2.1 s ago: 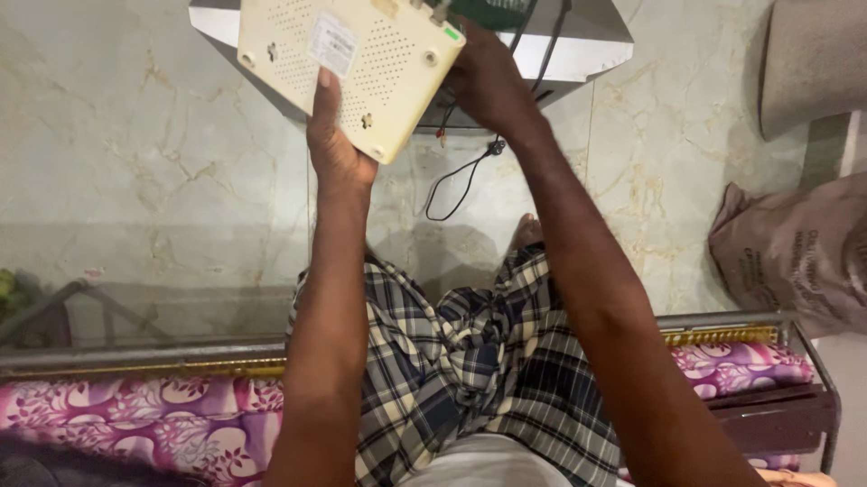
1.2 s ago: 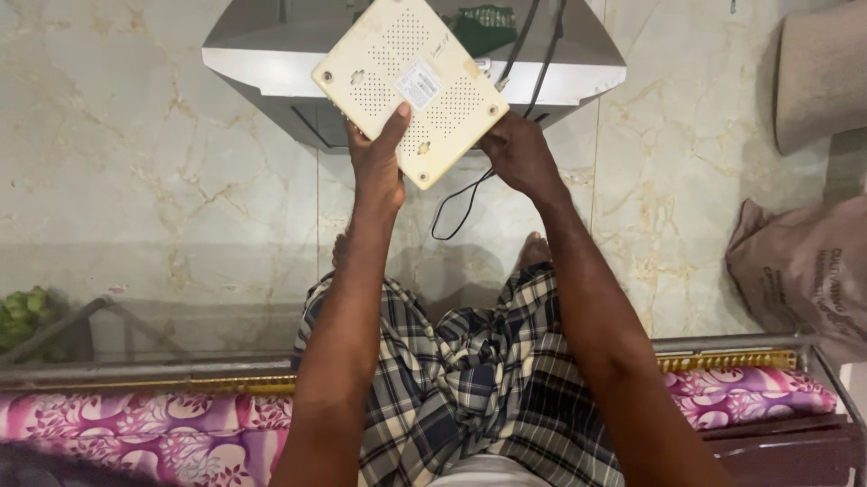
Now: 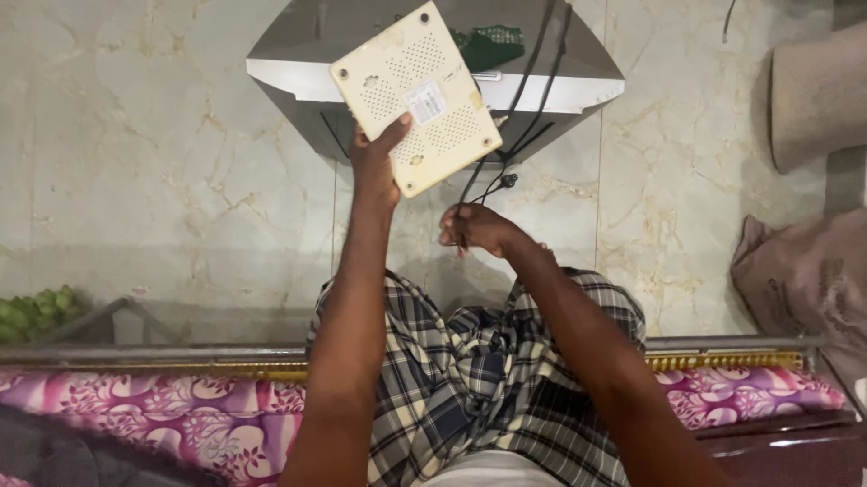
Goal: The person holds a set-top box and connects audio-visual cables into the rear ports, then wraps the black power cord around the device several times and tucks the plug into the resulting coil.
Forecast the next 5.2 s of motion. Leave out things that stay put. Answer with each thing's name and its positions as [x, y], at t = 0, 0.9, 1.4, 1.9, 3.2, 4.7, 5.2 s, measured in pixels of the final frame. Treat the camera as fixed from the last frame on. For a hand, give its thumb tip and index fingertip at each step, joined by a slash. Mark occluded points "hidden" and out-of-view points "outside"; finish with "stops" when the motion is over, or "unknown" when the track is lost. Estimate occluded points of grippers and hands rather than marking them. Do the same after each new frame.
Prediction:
cream set-top box: [416, 99] [398, 95] [415, 103] [415, 123] [414, 139] [421, 140] [422, 139]
AV cable with red, yellow and white plugs: [463, 203] [546, 150] [575, 117] [557, 125] [554, 122] [564, 116] [563, 115]
left hand: [406, 120]/[388, 98] [375, 126]/[373, 96] [371, 126]/[388, 102] [374, 127]/[401, 108] [375, 132]/[400, 112] [385, 135]/[411, 116] [384, 137]/[410, 117]
right hand: [445, 220]/[445, 229] [559, 150]/[556, 139] [575, 119]/[589, 88] [562, 116]/[557, 95] [550, 120]/[542, 114] [556, 118]/[557, 109] [575, 108]/[552, 100]

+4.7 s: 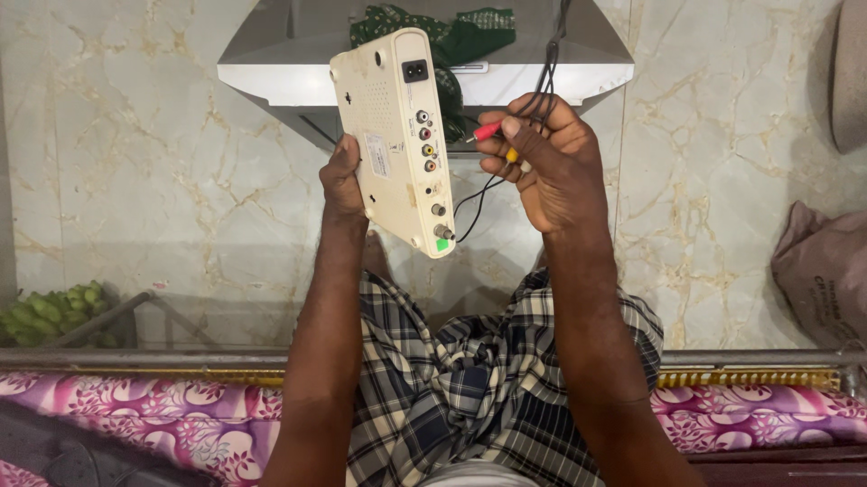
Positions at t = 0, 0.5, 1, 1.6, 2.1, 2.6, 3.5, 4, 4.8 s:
cream set-top box: [392, 142] [393, 141] [395, 141] [393, 139] [392, 138] [410, 138] [415, 125] [398, 116] [393, 117]
AV cable with red, yellow and white plugs: [524, 119] [524, 118] [520, 118] [517, 117] [514, 119] [522, 125] [527, 122] [507, 124] [513, 132]
left hand: [347, 141]/[382, 116] [346, 144]/[381, 116] [348, 142]/[381, 120] [346, 142]/[379, 119] [346, 141]/[381, 116] [362, 135]/[382, 114] [364, 133]/[386, 111] [346, 124]/[366, 103] [343, 124]/[364, 104]
right hand: [513, 123]/[516, 110] [536, 109]/[511, 100] [539, 109]/[502, 96] [521, 122]/[501, 107] [514, 126]/[499, 113] [520, 133]/[511, 121] [513, 137]/[531, 107] [496, 143]/[499, 114] [502, 155]/[505, 113]

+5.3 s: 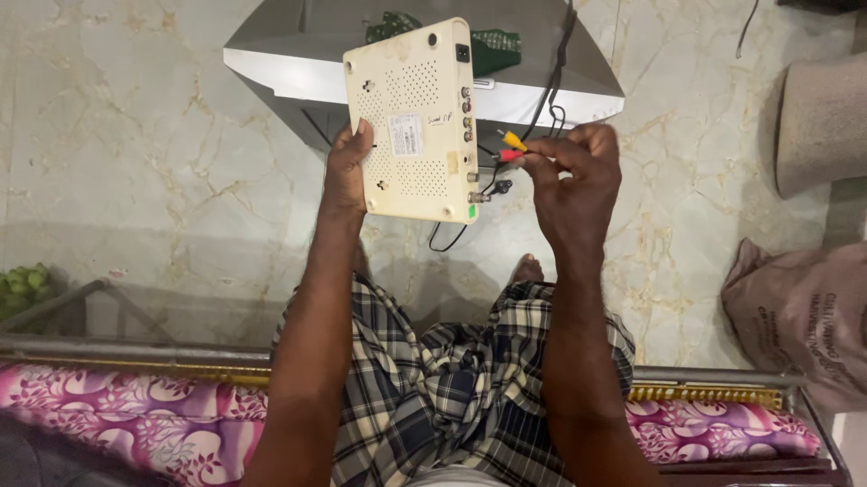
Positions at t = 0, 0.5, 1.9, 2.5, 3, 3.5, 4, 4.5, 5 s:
cream set-top box: [412, 124] [412, 123] [419, 139] stops
left hand: [361, 124]/[385, 110] [362, 124]/[384, 107] [373, 132]/[391, 121] [380, 133]/[395, 115] stops
right hand: [523, 158]/[531, 139] [527, 154]/[546, 150] [515, 156]/[516, 149] [516, 158]/[518, 150] [516, 155]/[520, 149] [515, 157]/[519, 146] [511, 153]/[517, 143] [508, 150]/[516, 142] [499, 154]/[506, 147]

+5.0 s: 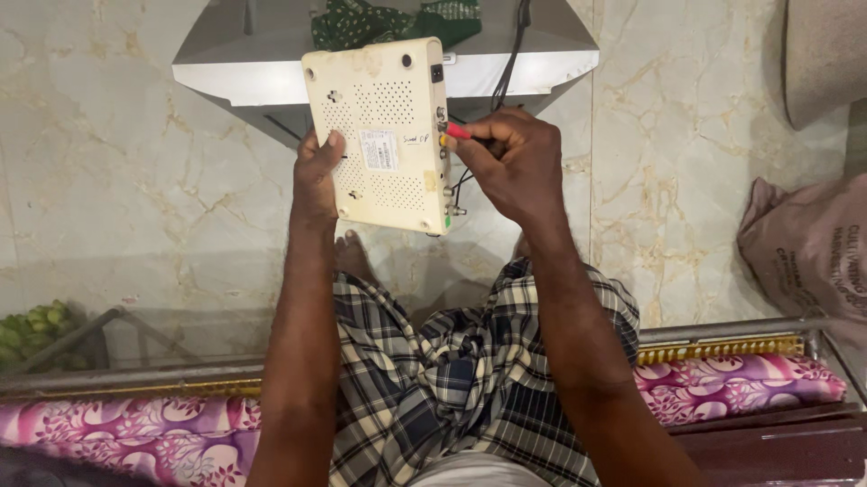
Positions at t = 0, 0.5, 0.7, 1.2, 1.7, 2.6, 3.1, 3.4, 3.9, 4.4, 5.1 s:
AV cable with red, yellow and white plugs: [478, 137] [483, 139] [489, 135] [500, 128] [499, 126] [469, 120] [466, 119] [470, 124] [482, 115] [478, 118] [472, 125]
right hand: [454, 141]/[460, 132] [480, 133]/[472, 121] [502, 113]/[487, 103] [570, 77]/[533, 69] [565, 78]/[543, 64] [474, 116]/[472, 96] [480, 118]/[465, 99] [482, 116]/[471, 99] [500, 96]/[492, 87] [482, 116]/[479, 97] [474, 118]/[473, 104]

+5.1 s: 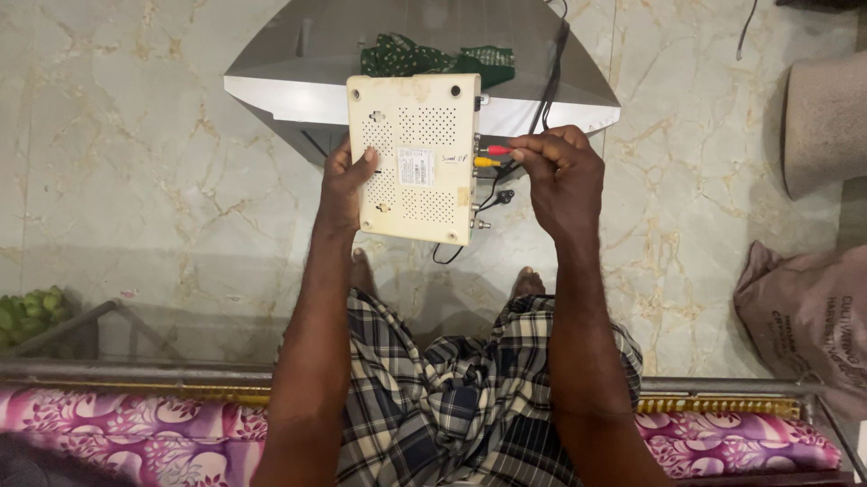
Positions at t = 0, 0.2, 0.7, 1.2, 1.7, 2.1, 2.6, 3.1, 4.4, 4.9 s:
cream set-top box: [413, 157] [414, 159] [414, 160] [417, 159] [416, 157] [424, 161] [406, 151] [414, 162] [416, 181] [422, 182]
AV cable with red, yellow and white plugs: [512, 158] [511, 159] [510, 162] [509, 164] [508, 163] [512, 164] [512, 156] [511, 165] [474, 194] [481, 197]
right hand: [515, 152]/[516, 139] [514, 154]/[514, 141] [513, 154]/[515, 142] [510, 157]/[512, 148] [507, 158]/[510, 149] [510, 157]/[511, 148] [570, 183]/[570, 131] [546, 148]/[544, 127] [480, 187]/[483, 176] [482, 190]/[487, 180]

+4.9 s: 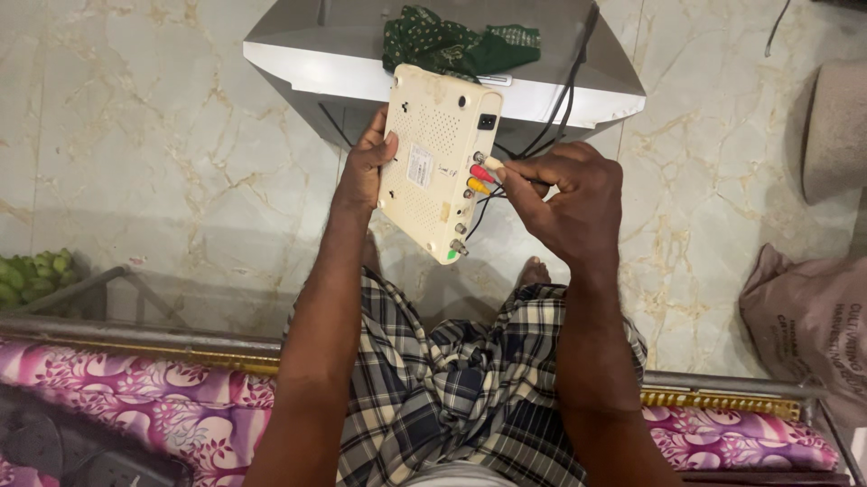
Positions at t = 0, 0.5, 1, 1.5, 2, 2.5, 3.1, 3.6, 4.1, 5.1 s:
AV cable with red, yellow and white plugs: [501, 179] [506, 182] [513, 185] [517, 186] [522, 185] [524, 175] [524, 173] [526, 172] [528, 166] [527, 176]
left hand: [395, 137]/[405, 107] [396, 138]/[403, 107] [403, 143]/[406, 111] [404, 144]/[409, 119] [406, 144]/[408, 119] [405, 142]/[402, 112] [409, 141]/[412, 114] [409, 143]/[408, 109] [404, 142]/[402, 104] [416, 150]/[422, 124]
right hand: [503, 172]/[509, 162] [506, 176]/[513, 170] [512, 176]/[519, 174] [515, 177]/[519, 176] [520, 172]/[524, 171] [519, 159]/[525, 159] [520, 159]/[523, 152] [523, 158]/[528, 154] [525, 153]/[529, 151] [522, 161]/[528, 160]

